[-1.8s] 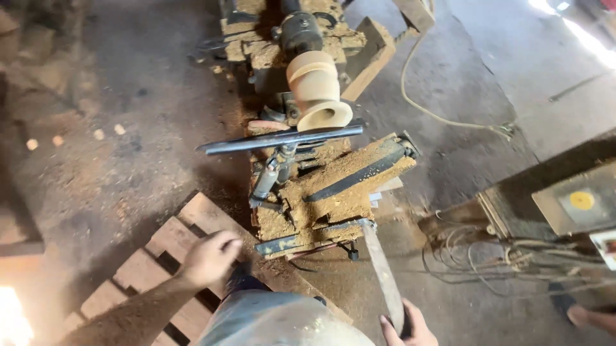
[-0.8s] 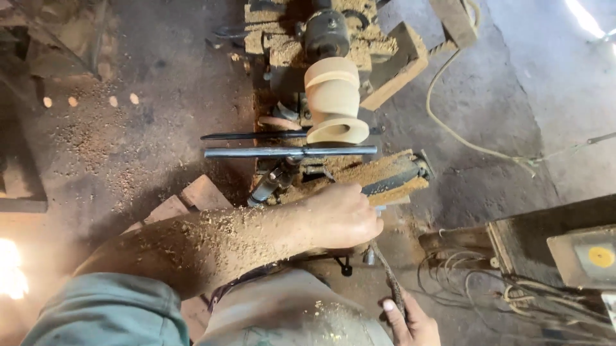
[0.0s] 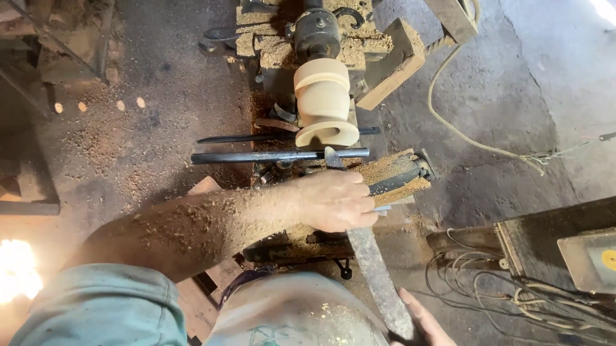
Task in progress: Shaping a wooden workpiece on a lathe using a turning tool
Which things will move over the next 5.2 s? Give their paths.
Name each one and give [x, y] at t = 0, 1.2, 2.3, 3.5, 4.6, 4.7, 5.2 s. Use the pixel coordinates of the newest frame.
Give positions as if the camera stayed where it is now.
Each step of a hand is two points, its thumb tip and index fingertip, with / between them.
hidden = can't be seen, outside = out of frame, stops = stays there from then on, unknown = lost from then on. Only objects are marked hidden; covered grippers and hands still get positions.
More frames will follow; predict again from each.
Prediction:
mottled grey flat turning chisel: [366, 250] [353, 230] stops
left hand: [364, 218]/[356, 213] [349, 178]/[342, 185] [352, 183]/[342, 187] [348, 178]/[341, 185] [353, 180]/[349, 182] stops
right hand: [389, 343]/[399, 292] [374, 317]/[383, 275] stops

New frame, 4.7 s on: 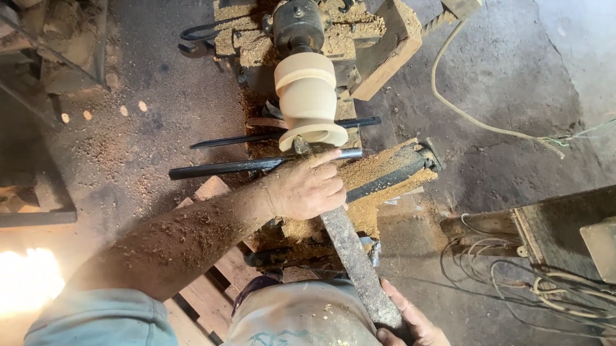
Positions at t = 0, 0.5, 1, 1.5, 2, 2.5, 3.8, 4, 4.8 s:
mottled grey flat turning chisel: [345, 240] [346, 240] [345, 240] [345, 239] [346, 240] [347, 241] [313, 260] [294, 271] [252, 273]
left hand: [343, 189]/[337, 191] [343, 190]/[340, 190] [352, 199]/[341, 188] [346, 191]/[338, 188] [346, 193]/[337, 190] [339, 190]/[338, 192] [299, 204]/[307, 214] [300, 211]/[300, 219] [263, 216]/[265, 227]
right hand: [378, 332]/[383, 285] [377, 334]/[383, 285] [377, 332]/[383, 285] [373, 330]/[382, 281] [378, 334]/[384, 286] [381, 335]/[386, 286] outside/[344, 318] unknown

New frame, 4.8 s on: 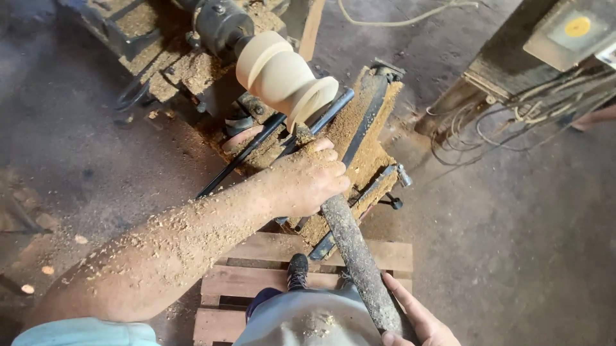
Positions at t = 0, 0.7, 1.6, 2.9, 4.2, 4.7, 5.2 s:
mottled grey flat turning chisel: [347, 235] [342, 228] [349, 223] [264, 332] [255, 143] [255, 149] [255, 149]
dark blue-black flat turning chisel: [358, 210] [358, 210] [358, 210] [358, 210] [358, 210] [358, 210] [340, 214]
left hand: [325, 182]/[333, 190] [318, 179]/[328, 185] [326, 170]/[334, 177] outside [254, 160]/[252, 141] [258, 289]/[258, 287] [238, 276]/[240, 284]
right hand: [382, 332]/[386, 276] [380, 336]/[382, 273] [382, 313]/[384, 263] [390, 241]/[384, 237] [352, 281]/[354, 275] [341, 203]/[352, 207] [335, 200]/[338, 203]

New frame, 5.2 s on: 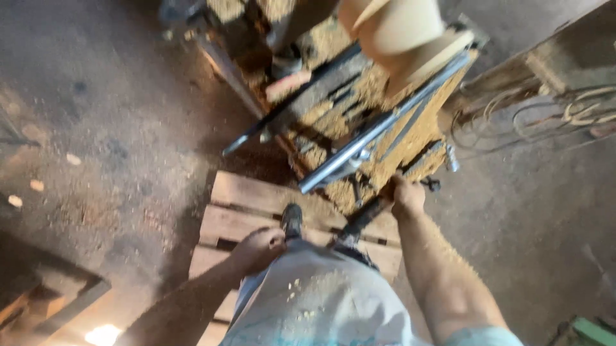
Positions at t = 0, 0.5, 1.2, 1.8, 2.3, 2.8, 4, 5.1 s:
dark blue-black flat turning chisel: [390, 192] [543, 209] outside [513, 231] [507, 145] [482, 119] [481, 138] [489, 125]
left hand: [286, 242]/[283, 249] [395, 250]/[393, 239] [615, 239]/outside [558, 277]/[539, 257] [541, 122]/[541, 134] [495, 92]/[502, 91] [497, 98]/[497, 99] [514, 91]/[510, 85]
right hand: [394, 178]/[397, 183] [593, 201]/[565, 191] outside [563, 247]/[563, 219] [586, 182]/[589, 153] [545, 151]/[565, 135] [533, 172]/[547, 151] [553, 155]/[556, 130]

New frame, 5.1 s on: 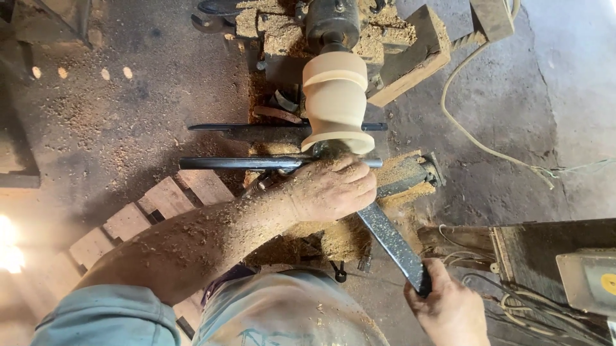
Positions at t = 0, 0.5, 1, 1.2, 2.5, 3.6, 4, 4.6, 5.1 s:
dark blue-black flat turning chisel: [387, 235] [396, 222] [400, 213] [401, 211] [372, 241] [350, 252] [346, 255] [343, 254] [362, 246]
left hand: [366, 188]/[370, 183] [368, 181]/[377, 174] [374, 174]/[378, 170] [373, 175]/[381, 170] [355, 194]/[366, 190] [345, 205]/[355, 202] [342, 207]/[351, 205] [340, 209]/[347, 206] [353, 200]/[356, 198]
right hand: [409, 286]/[424, 267] [428, 270]/[437, 256] [438, 263]/[441, 248] [435, 260]/[439, 239] [390, 300]/[405, 283] [356, 316]/[375, 304] [348, 320]/[368, 314] [350, 323]/[368, 314] [379, 315]/[394, 298]

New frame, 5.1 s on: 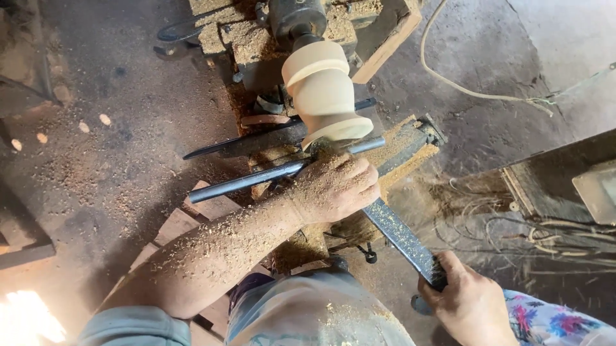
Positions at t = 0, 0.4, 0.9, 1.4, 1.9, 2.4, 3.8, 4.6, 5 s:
dark blue-black flat turning chisel: [390, 226] [400, 211] [410, 192] [415, 179] [416, 175] [416, 171] [397, 210] [369, 233] [363, 240]
left hand: [371, 185]/[372, 182] [374, 176]/[380, 171] [381, 166]/[389, 157] [392, 164]/[397, 150] [395, 162]/[399, 148] [394, 158]/[400, 146] [375, 178]/[382, 173] [355, 193]/[367, 194] [354, 199]/[363, 199]
right hand: [423, 286]/[433, 265] [442, 262]/[446, 238] [452, 232]/[456, 210] [462, 214]/[459, 192] [458, 208]/[460, 187] [459, 203]/[462, 184] [431, 256]/[437, 238] [392, 294]/[405, 278] [378, 303]/[396, 295]

